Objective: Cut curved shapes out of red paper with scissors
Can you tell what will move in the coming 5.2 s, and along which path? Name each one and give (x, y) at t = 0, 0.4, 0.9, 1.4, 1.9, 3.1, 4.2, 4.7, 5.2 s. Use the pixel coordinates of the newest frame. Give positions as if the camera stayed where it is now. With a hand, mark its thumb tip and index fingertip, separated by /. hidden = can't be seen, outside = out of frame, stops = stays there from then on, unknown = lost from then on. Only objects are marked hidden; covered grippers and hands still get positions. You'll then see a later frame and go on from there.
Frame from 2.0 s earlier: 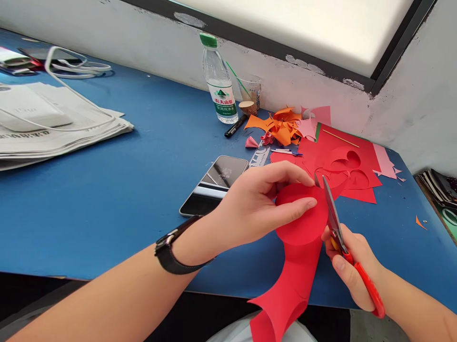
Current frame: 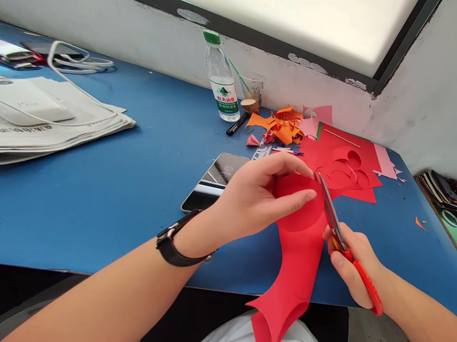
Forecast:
scissors with red and yellow handles: (339, 241) (339, 242) (339, 242) (339, 242) (340, 241) (340, 242) (340, 239) (345, 225) (341, 225)
red paper sheet with cut-out holes: (297, 264) (299, 264) (302, 263) (302, 262) (297, 261) (298, 260) (291, 253) (289, 241) (285, 237)
red paper circle: (298, 203) (298, 203) (297, 202) (296, 199) (295, 198) (292, 196) (287, 194) (296, 176) (294, 168)
left hand: (313, 194)/(312, 184) (312, 192)/(311, 184) (313, 190)/(311, 181) (309, 188)/(307, 176) (308, 187)/(307, 176) (311, 184)/(304, 172) (310, 182)/(305, 170) (293, 179)/(296, 168) (298, 176)/(290, 160)
right hand: (323, 256)/(320, 251) (324, 257)/(323, 254) (324, 256)/(321, 253) (324, 255)/(325, 256) (325, 254)/(326, 255) (324, 253)/(325, 255) (326, 248)/(321, 248) (327, 234)/(327, 232) (323, 231)/(325, 230)

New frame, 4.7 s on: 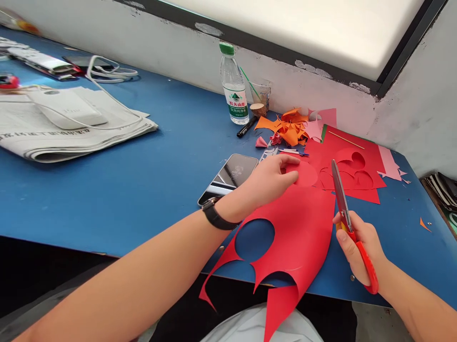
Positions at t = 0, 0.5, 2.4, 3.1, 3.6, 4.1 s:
scissors with red and yellow handles: (348, 223) (345, 223) (341, 221) (337, 214) (336, 201) (342, 198)
red paper circle: (302, 175) (300, 168) (291, 161) (294, 161) (291, 160) (291, 160)
left hand: (298, 178)/(301, 168) (303, 176)/(296, 160) (289, 156)/(285, 151) (297, 165)/(292, 163) (309, 203)/(311, 186) (309, 196)/(309, 188)
right hand: (331, 231)/(330, 230) (327, 228)/(329, 228) (324, 229)/(327, 228) (322, 222)/(325, 221) (321, 203)/(327, 209) (325, 202)/(333, 203)

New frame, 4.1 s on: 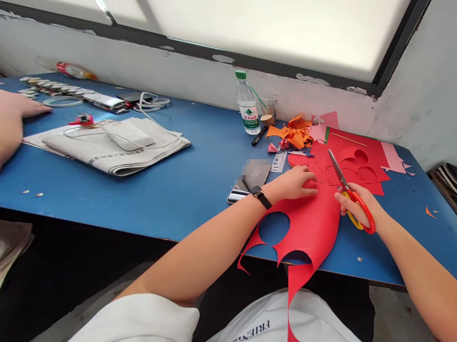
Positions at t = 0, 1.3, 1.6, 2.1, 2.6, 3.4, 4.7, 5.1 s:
scissors with red and yellow handles: (346, 190) (347, 189) (356, 184) (360, 183) (350, 190) (351, 187) (367, 182) (358, 185)
red paper sheet with cut-out holes: (305, 219) (306, 229) (310, 229) (321, 236) (318, 200) (318, 204) (320, 153) (312, 152)
left hand: (316, 192)/(316, 185) (315, 189)/(313, 186) (321, 193)/(318, 182) (324, 201)/(306, 191) (316, 171)/(301, 169) (317, 177)/(311, 171) (295, 141)/(286, 145) (293, 138)/(288, 141)
right hand: (331, 194)/(339, 196) (336, 193)/(337, 195) (346, 189)/(344, 189) (350, 190)/(346, 188) (339, 196)/(339, 196) (344, 195)/(340, 196) (351, 185)/(355, 184) (342, 188)/(347, 187)

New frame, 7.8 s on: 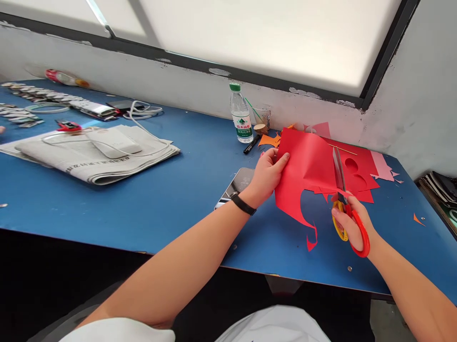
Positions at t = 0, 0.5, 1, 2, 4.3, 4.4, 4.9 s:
scissors with red and yellow handles: (343, 199) (338, 203) (332, 208) (329, 210) hidden (333, 222) (333, 220)
red paper sheet with cut-out holes: (303, 168) (296, 158) (278, 144) (280, 149) (305, 158) (304, 158) (288, 163)
left hand: (293, 154)/(285, 158) (277, 143)/(271, 148) (258, 130)/(254, 141) (264, 133)/(260, 141) (305, 185)/(311, 169) (307, 177)/(313, 174) (313, 187)/(311, 180)
right hand: (329, 208)/(330, 205) (325, 216)/(326, 209) (319, 225)/(324, 217) (318, 226)/(322, 221) unknown

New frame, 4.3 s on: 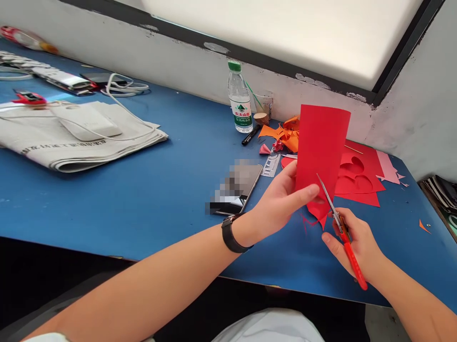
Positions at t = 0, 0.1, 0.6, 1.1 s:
red paper sheet with cut-out holes: (319, 157) (317, 157) (298, 161) (297, 159)
left hand: (320, 189)/(323, 169) (322, 181)/(325, 175) (327, 192)/(323, 182) (324, 193)/(324, 186)

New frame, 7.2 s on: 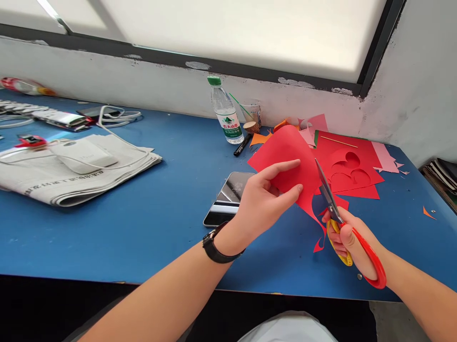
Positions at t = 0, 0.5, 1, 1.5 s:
red paper sheet with cut-out holes: (291, 161) (293, 157) (292, 151) (288, 149)
left hand: (308, 183)/(300, 163) (311, 184)/(300, 161) (310, 189)/(300, 162) (308, 193)/(303, 164)

